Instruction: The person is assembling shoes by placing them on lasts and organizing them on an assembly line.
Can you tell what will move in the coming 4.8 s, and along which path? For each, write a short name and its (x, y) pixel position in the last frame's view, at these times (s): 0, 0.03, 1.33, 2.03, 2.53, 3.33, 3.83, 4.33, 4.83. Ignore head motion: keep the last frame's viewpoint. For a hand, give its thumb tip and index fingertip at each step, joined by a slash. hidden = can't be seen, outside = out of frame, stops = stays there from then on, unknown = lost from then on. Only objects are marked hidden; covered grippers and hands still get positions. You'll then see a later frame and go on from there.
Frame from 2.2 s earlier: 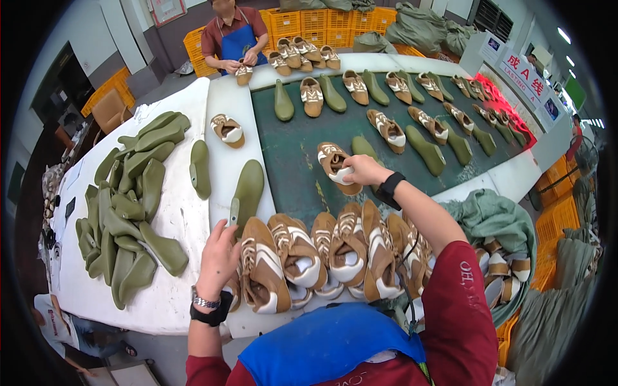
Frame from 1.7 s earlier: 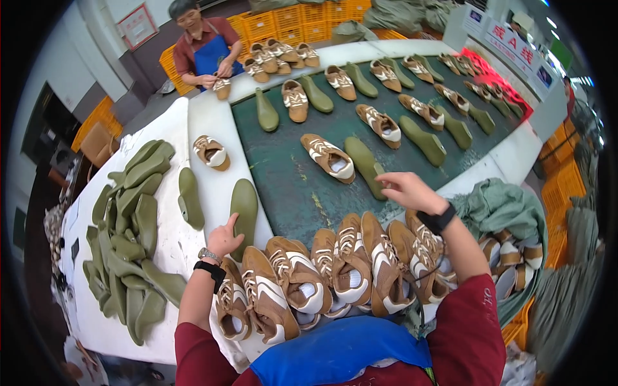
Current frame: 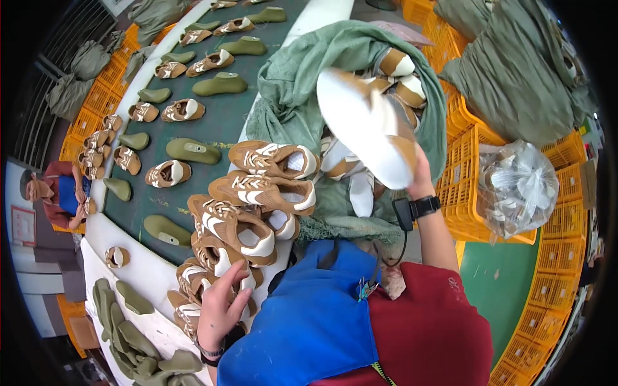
brown and white sneaker: (369, 127) (373, 121) (205, 268) (197, 279) (202, 277) (184, 294) (150, 355) (200, 338) (197, 324)
left hand: (248, 291)/(239, 263) (249, 289)/(240, 261) (206, 290)/(194, 287) (207, 302)/(187, 298) (199, 304)/(176, 299) (189, 308)/(173, 298) (163, 366)/(151, 366) (207, 348)/(192, 342) (201, 345)/(207, 336)
right hand: (414, 142)/(395, 138) (418, 143)/(398, 137) (222, 272)/(206, 276) (215, 288)/(205, 292) (235, 292)/(228, 302) (231, 311)/(208, 298) (226, 256)/(217, 253) (223, 255)/(217, 253) (316, 137)/(313, 130)

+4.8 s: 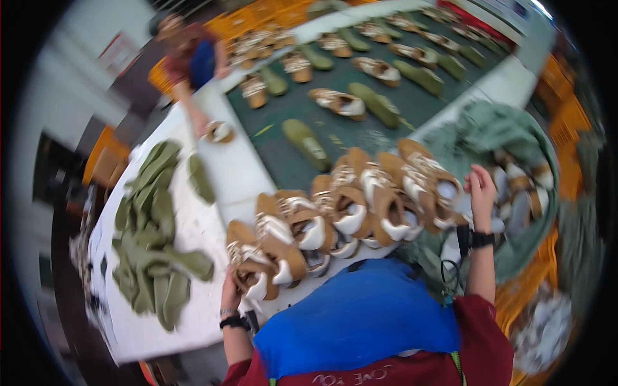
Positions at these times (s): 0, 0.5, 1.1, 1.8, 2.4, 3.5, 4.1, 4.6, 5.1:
brown and white sneaker: hidden (463, 207) (451, 204) (486, 167) (457, 187) stops
brown and white sneaker: hidden hidden hidden hidden (479, 195) (493, 215) (395, 179) (404, 190) (404, 190)
left hand: (230, 270)/(241, 265) (209, 240)/(208, 230) (342, 233)/(341, 222) (373, 234)/(376, 220) (356, 239)/(354, 226) (370, 237)/(374, 222) (407, 247)/(411, 206) (494, 364)/(572, 269) (527, 317)/(562, 215)
right hand: (469, 175)/(468, 168) (450, 236)/(450, 234) (446, 205)/(441, 212) (491, 201)/(488, 190) (484, 193)/(484, 192) (498, 225)/(501, 226) (421, 225)/(416, 208) (467, 230)/(465, 235) (435, 242)/(433, 242)

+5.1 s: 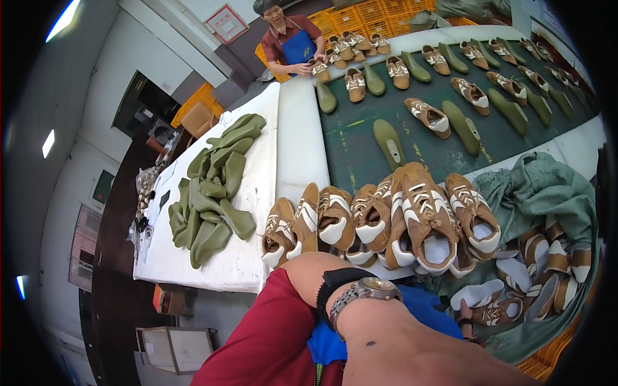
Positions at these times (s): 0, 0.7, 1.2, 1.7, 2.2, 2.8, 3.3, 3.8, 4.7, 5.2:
brown and white sneaker: (503, 252) (503, 252) (503, 252) (503, 252) (503, 252) (492, 251) (512, 311) (420, 242) (286, 140) (264, 147)
brown and white sneaker: (477, 295) (515, 268) (435, 195) (403, 183) (277, 119) stops
left hand: outside/(528, 333) (442, 231)/(451, 196) (348, 170)/(390, 170) (304, 169)/(338, 171) (284, 141)/(280, 136) (300, 188)/(301, 177) (333, 216)/(349, 198) (346, 251)/(360, 187) (266, 161)/(255, 155) (259, 226)/(239, 220)
right hand: (463, 298)/(462, 298) (483, 300)/(488, 287) (500, 249)/(511, 227) (486, 228)/(483, 206) (483, 300)/(483, 298) (462, 253)/(461, 254) (514, 346)/(505, 348) (498, 266)/(482, 263) (460, 233)/(459, 220) (476, 223)/(475, 218)

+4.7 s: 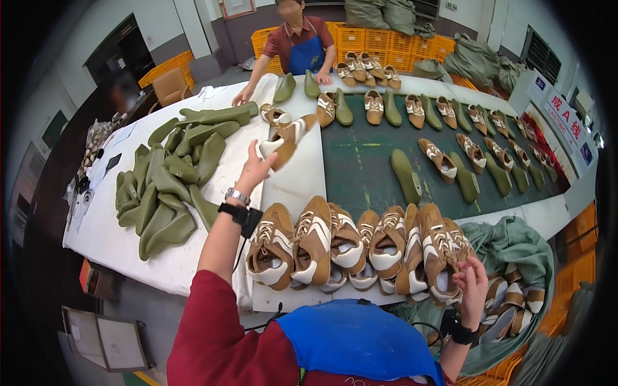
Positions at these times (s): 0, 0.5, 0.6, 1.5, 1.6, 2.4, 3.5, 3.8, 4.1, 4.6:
brown and white sneaker: (288, 141) (254, 141) stops
brown and white sneaker: (439, 251) (439, 251) (439, 251) (439, 251) (439, 251) (439, 251) (439, 251) (439, 251) (439, 251) (440, 235)
green shoe last: (204, 207) (212, 209) (209, 209) (263, 191) (271, 179) (300, 115) stops
green shoe last: (171, 234) (171, 234) (171, 234) (171, 234) (171, 234) (168, 239) (377, 176) (390, 177) (402, 182) (402, 182)
left hand: (274, 160)/(257, 148) (228, 227)/(205, 215) (231, 227)/(205, 213) (242, 183)/(257, 186) (252, 169)/(265, 175) (203, 240)/(204, 224) (368, 192)/(354, 175) (385, 195)/(385, 180) (382, 197)/(392, 183) (416, 248)/(424, 204)
right hand: (469, 267)/(466, 257) (475, 260)/(472, 256) (475, 255)/(473, 251) (482, 258)/(479, 255) (482, 261)/(479, 258) (475, 248)/(473, 245) (481, 322)/(479, 320) (472, 291)/(479, 283) (464, 282)/(471, 274) (413, 293)/(418, 284)

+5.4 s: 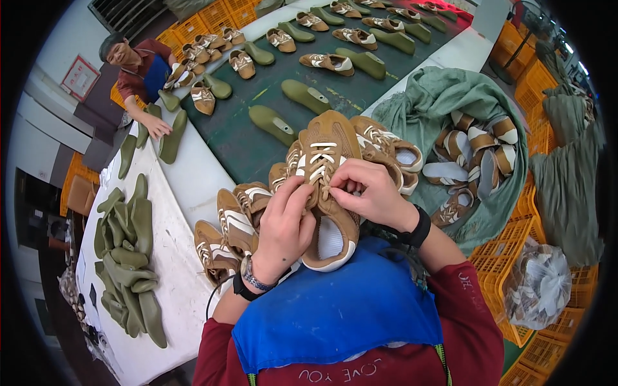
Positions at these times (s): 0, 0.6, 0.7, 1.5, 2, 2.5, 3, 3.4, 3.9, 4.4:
brown and white sneaker: (328, 188) (326, 193) (326, 193) (324, 193) (322, 194) (319, 195) stops
left hand: (303, 210)/(308, 187) (306, 188)/(305, 183) (307, 189)/(306, 184) (299, 187)/(300, 186) (307, 192)/(305, 184) (309, 195)/(311, 183) (307, 195)/(309, 180) (300, 194)/(296, 189) (298, 194)/(300, 183) (283, 176)/(285, 161)
right hand: (334, 192)/(337, 185) (316, 193)/(316, 185) (316, 192)/(316, 184) (319, 194)/(324, 188) (316, 197)/(319, 193) stops

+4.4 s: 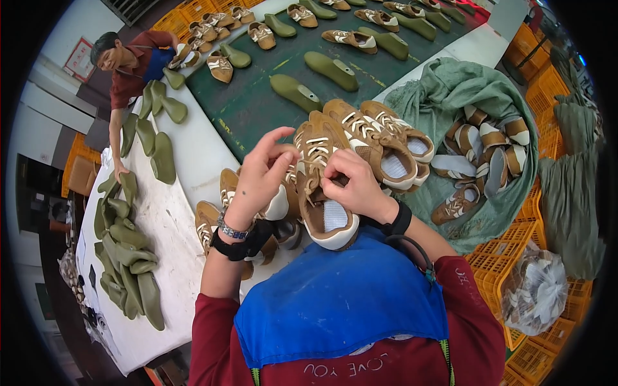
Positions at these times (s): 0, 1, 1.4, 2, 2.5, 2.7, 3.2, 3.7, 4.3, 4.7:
brown and white sneaker: (324, 181) (323, 178) (324, 177) (324, 179) (324, 179) (323, 179) (317, 172) (307, 180) stops
left hand: (291, 158)/(295, 142) (302, 173)/(301, 163) (301, 173)/(289, 160) (302, 172)/(304, 172) (304, 175)/(305, 173) (303, 173)/(305, 172) (298, 173)/(300, 171) (302, 182)/(299, 177) (296, 189)/(292, 183) (289, 184)/(284, 172)
right hand: (326, 182)/(334, 180) (313, 175)/(314, 168) (313, 174)/(316, 169) (318, 180)/(321, 174) (318, 177)/(321, 171) (320, 176)/(321, 171) (311, 182)/(309, 173) (309, 187)/(310, 182) (311, 185)/(314, 183) (314, 183)/(317, 181)

